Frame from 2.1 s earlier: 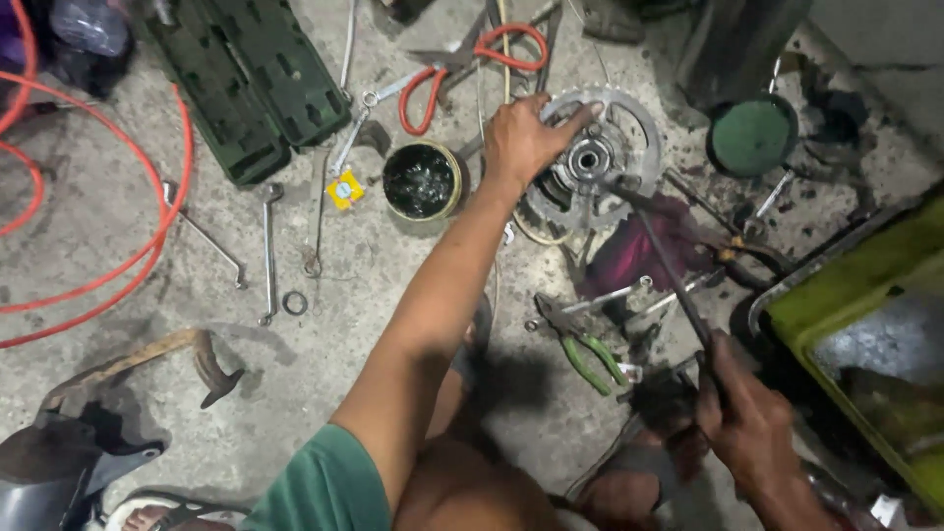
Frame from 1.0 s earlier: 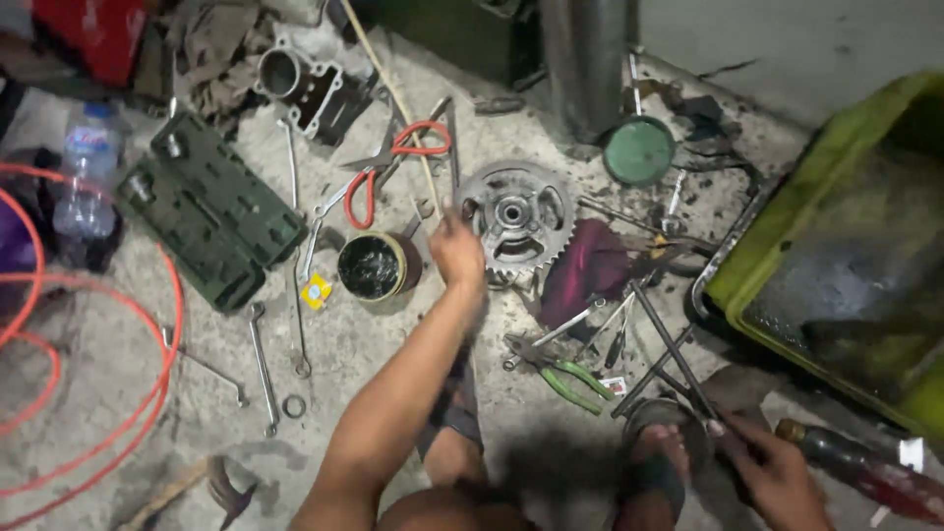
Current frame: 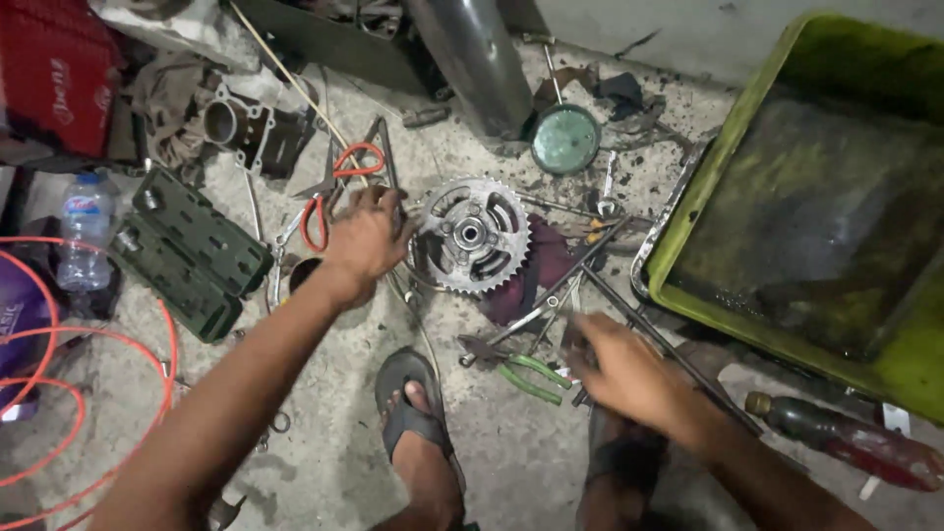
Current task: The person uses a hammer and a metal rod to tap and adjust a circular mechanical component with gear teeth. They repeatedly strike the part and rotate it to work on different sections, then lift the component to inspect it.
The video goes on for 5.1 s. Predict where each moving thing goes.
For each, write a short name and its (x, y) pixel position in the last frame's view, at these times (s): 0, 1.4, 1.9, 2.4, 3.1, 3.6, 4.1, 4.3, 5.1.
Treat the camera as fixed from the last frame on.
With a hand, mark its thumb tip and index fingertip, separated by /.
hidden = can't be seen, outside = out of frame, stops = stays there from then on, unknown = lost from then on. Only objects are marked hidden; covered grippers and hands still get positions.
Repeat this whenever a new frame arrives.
toothed metal sprocket with hub: (470, 233) (470, 233) (470, 233) (493, 223) (350, 156) (338, 189) (360, 200) (362, 199) (345, 201)
maroon cloth rag: (531, 273) (531, 273) (531, 273) (531, 273) (518, 329) (567, 295) (538, 311) (538, 311) (476, 271)
left hand: (411, 219)/(390, 195) (438, 266)/(437, 269) (468, 330)/(447, 303) (447, 243)/(446, 249) (277, 198)/(292, 206) (305, 232)/(312, 247) (337, 226)/(343, 242) (332, 219)/(340, 237) (309, 234)/(313, 243)
right hand: (569, 357)/(563, 320) (568, 352)/(560, 317) (509, 333)/(485, 299) (530, 331)/(523, 308) (550, 316)/(542, 279) (445, 314)/(442, 273) (552, 341)/(528, 299) (564, 331)/(550, 310) (461, 290)/(447, 278)

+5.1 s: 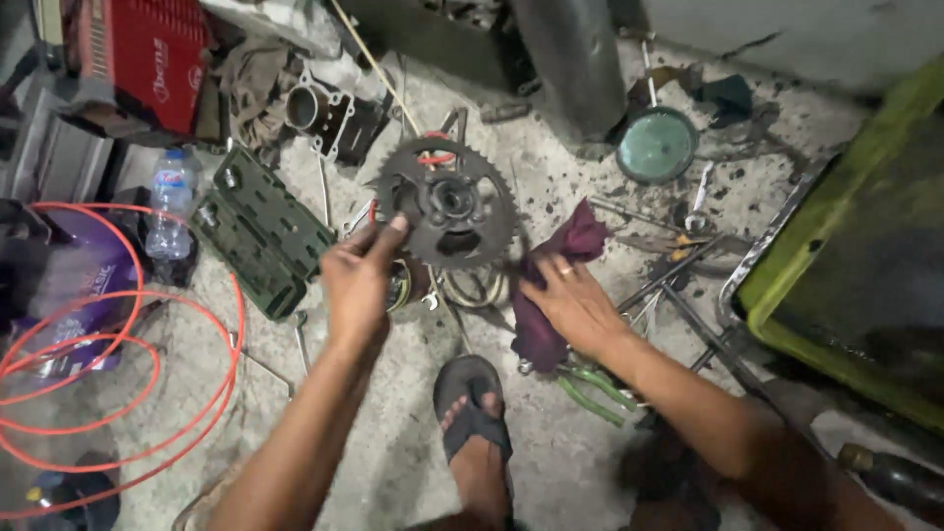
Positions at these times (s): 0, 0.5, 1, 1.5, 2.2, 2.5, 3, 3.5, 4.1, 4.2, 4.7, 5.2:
toothed metal sprocket with hub: (447, 202) (464, 212) (446, 197) (466, 216) (561, 257) (590, 269) stops
maroon cloth rag: (558, 280) (559, 308) (543, 311) (566, 268) (581, 325) stops
left hand: (405, 229)/(407, 237) (425, 237)/(429, 252) (407, 225)/(419, 237) (436, 237)/(441, 248) (510, 279)/(513, 291) (536, 285)/(537, 287) (540, 313)/(540, 310) (522, 311)/(527, 319) (560, 377)/(542, 381) (562, 380)/(535, 392) (540, 320)/(540, 318) (527, 283)/(529, 285)
right hand: (540, 299)/(526, 284) (550, 309)/(546, 290) (579, 317)/(569, 307) (572, 305)/(604, 301) (618, 279)/(627, 267) (643, 304)/(660, 288) (649, 312)/(665, 295) (690, 378)/(691, 369) (666, 361)/(677, 359) (671, 363)/(682, 359) (651, 378)/(674, 377) (717, 421)/(723, 374)

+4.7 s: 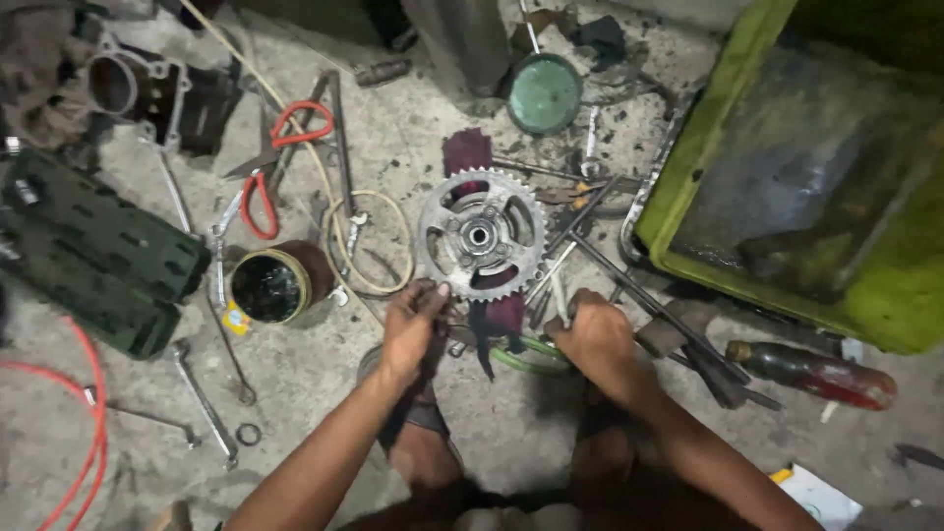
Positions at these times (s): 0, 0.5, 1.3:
left hand: (443, 287)/(442, 285) (421, 251)/(423, 253) (456, 326)/(443, 332)
right hand: (555, 318)/(574, 311) (616, 342)/(615, 299) (571, 339)/(568, 311)

